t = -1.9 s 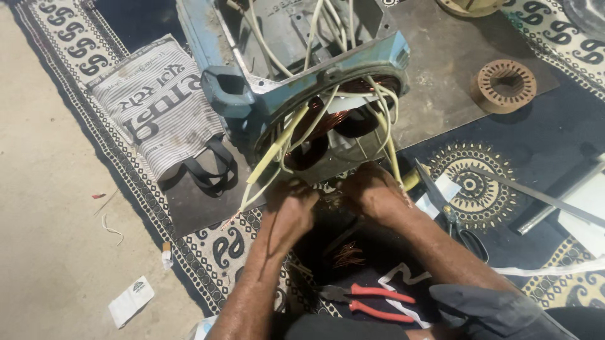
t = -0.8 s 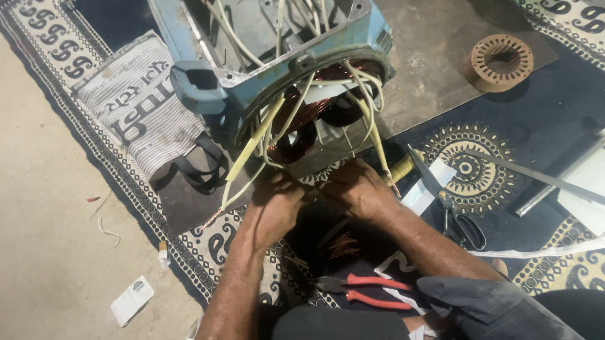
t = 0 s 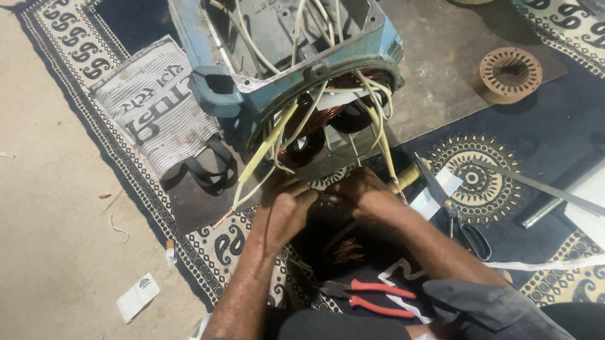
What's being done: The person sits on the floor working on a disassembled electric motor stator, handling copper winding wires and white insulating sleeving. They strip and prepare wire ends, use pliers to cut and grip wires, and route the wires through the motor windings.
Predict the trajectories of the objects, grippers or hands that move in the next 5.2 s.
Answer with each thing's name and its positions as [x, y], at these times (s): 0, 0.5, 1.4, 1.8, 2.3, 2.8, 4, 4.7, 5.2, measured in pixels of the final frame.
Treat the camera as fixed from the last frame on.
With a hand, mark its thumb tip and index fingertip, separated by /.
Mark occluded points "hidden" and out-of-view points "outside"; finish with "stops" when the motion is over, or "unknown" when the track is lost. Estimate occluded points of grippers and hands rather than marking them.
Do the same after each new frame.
thin lead wire with yellow sleeve: [327, 197] [321, 194] [319, 198] [327, 200] [320, 201] [312, 201] [298, 204] [321, 196] [330, 182]
left hand: [303, 197]/[315, 193] [294, 200]/[305, 200] [296, 202]/[306, 196] [299, 210]/[316, 193] [304, 204]/[305, 201] [293, 202]/[299, 200] [297, 223]/[296, 194] [340, 228]/[320, 189] [316, 194]/[323, 183]
right hand: [338, 201]/[333, 185] [339, 203]/[329, 198] [344, 200]/[340, 197] [349, 196]/[344, 190] [343, 197]/[337, 191] [336, 195]/[340, 195] [322, 185]/[272, 172] [335, 182]/[331, 168] [346, 175]/[343, 167]

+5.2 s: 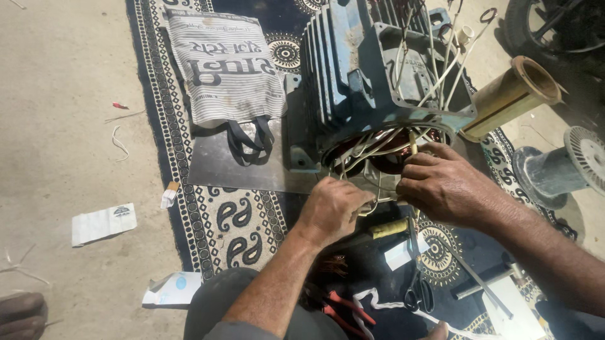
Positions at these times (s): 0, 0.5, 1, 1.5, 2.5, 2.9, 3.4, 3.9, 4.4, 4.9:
thin lead wire with yellow sleeve: [382, 200] [382, 198] [384, 200] [378, 197] [369, 187] [366, 182] [359, 184] [360, 186] [354, 182] [363, 184]
left hand: [360, 205]/[373, 199] [359, 200]/[369, 196] [358, 206]/[380, 197] [358, 210]/[366, 197] [361, 191]/[360, 180] [361, 189]/[358, 181] [361, 192]/[358, 181] [361, 193]/[358, 183] [353, 188]/[349, 179] [351, 187]/[354, 180]
right hand: [405, 199]/[401, 194] [402, 202]/[402, 192] [402, 203]/[394, 192] [400, 200]/[389, 180] [383, 195]/[380, 176] [377, 186]/[380, 172] [369, 194]/[363, 173] [375, 192]/[372, 182] [363, 192]/[360, 174] [374, 190]/[378, 183]

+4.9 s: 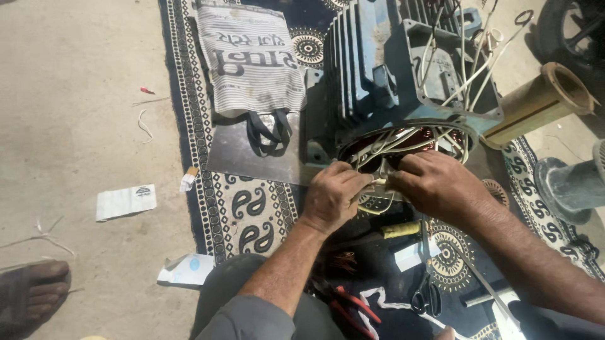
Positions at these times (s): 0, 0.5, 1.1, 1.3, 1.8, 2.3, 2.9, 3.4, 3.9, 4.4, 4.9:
thin lead wire with yellow sleeve: [379, 181] [370, 181] [375, 193] [367, 190] [371, 194] [379, 193] [369, 195] [381, 195] [387, 195] [399, 187] [396, 189]
left hand: [367, 184]/[370, 177] [369, 184]/[369, 176] [370, 197]/[371, 191] [371, 200]/[368, 188] [371, 201]/[369, 191] [372, 195]/[375, 191] [368, 198]/[368, 195] [371, 200]/[374, 192] [385, 208]/[388, 188] [388, 199]/[389, 194] [374, 201]/[371, 196]
right hand: [389, 189]/[394, 181] [375, 179]/[383, 181] [386, 190]/[394, 196] [375, 192]/[382, 191] [385, 197]/[389, 196] [390, 203]/[386, 191] [383, 200]/[382, 195] [403, 197]/[397, 193] [411, 185]/[401, 169] [429, 161]/[424, 156] [432, 161]/[426, 158]

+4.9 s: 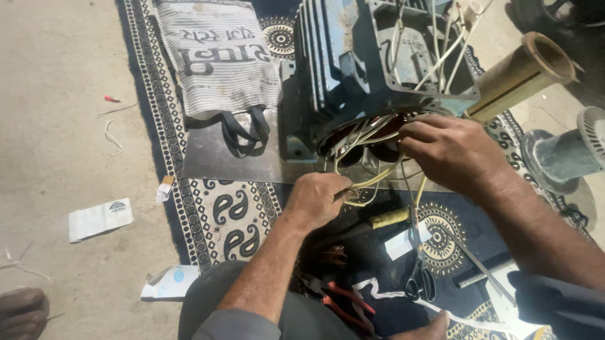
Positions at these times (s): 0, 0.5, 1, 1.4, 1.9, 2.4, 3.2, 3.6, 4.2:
thin lead wire with yellow sleeve: [376, 178] [375, 177] [371, 178] [365, 181] [348, 189] [350, 191] [352, 189] [353, 203] [353, 203]
cream lead wires with thick yellow sleeve: hidden hidden hidden hidden hidden hidden [335, 152] [341, 173] [326, 163]
left hand: [355, 192]/[351, 188] [362, 192]/[362, 184] [354, 192]/[349, 189] [342, 196]/[353, 176] [337, 178]/[337, 195] [342, 178]/[345, 191] [326, 183]/[335, 165] [339, 185]/[328, 178] [330, 180]/[324, 178]
right hand: [408, 146]/[402, 144] [405, 143]/[397, 140] [403, 146]/[393, 139] [394, 178]/[386, 151] [362, 199]/[361, 183] [361, 202]/[363, 188] [390, 251]/[397, 218] [398, 270]/[403, 255] [392, 284]/[392, 263]

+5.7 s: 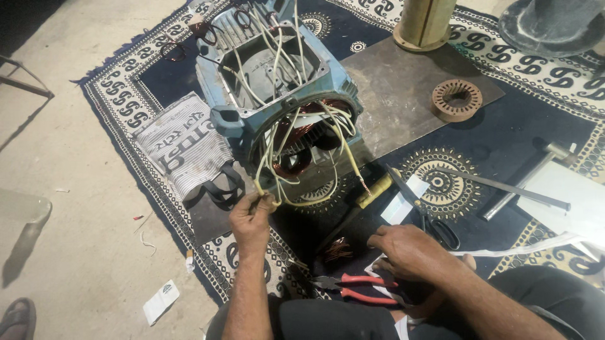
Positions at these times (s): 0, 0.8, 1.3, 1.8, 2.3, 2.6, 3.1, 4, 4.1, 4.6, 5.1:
thin lead wire with yellow sleeve: [303, 204] [303, 204] [303, 204] [303, 204] [303, 204] [303, 204] [298, 198] [300, 182] stops
cream lead wires with thick yellow sleeve: [259, 187] [272, 182] [278, 177] [279, 180] [278, 178] [277, 177] [275, 175] stops
left hand: [269, 196]/[268, 191] [284, 191]/[280, 187] [290, 185]/[284, 181] [292, 188]/[290, 185] [292, 185]/[289, 178] [288, 182]/[288, 181] [283, 180]/[282, 180] [288, 175]/[286, 180] [287, 176]/[287, 180] [288, 176]/[284, 181] [284, 179]/[279, 178]
right hand: [379, 266]/[377, 248] [380, 267]/[375, 249] [376, 271]/[373, 251] [375, 275]/[369, 255] [374, 274]/[370, 255] [375, 275]/[373, 258] [308, 208]/[314, 194] [299, 188]/[310, 172] [297, 187]/[302, 166] [298, 185]/[295, 180] [311, 203]/[315, 195]

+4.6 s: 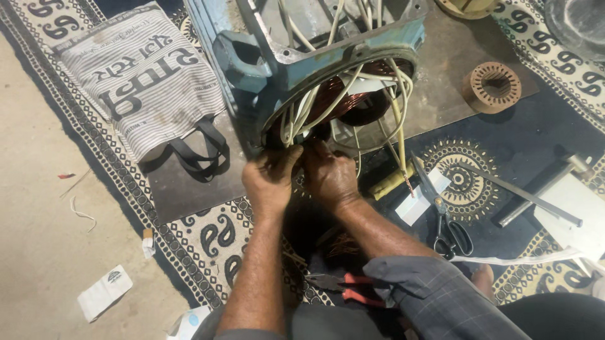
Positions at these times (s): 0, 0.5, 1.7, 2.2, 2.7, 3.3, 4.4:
thin lead wire with yellow sleeve: [304, 159] [305, 157] [318, 186] [318, 186] [317, 187] [325, 186] [337, 184]
cream lead wires with thick yellow sleeve: [288, 143] [287, 146] [294, 154] stops
left hand: [298, 151]/[290, 155] [293, 154]/[284, 151] [323, 220]/[301, 200] [340, 218]/[327, 200] [309, 187]/[303, 182] [316, 173]/[303, 167] [308, 176]/[302, 158]
right hand: [305, 162]/[303, 156] [316, 185]/[322, 175] [389, 261]/[397, 239] [421, 195]/[418, 189] [371, 253]/[376, 242] [368, 230]/[376, 218] [376, 228]/[387, 223]

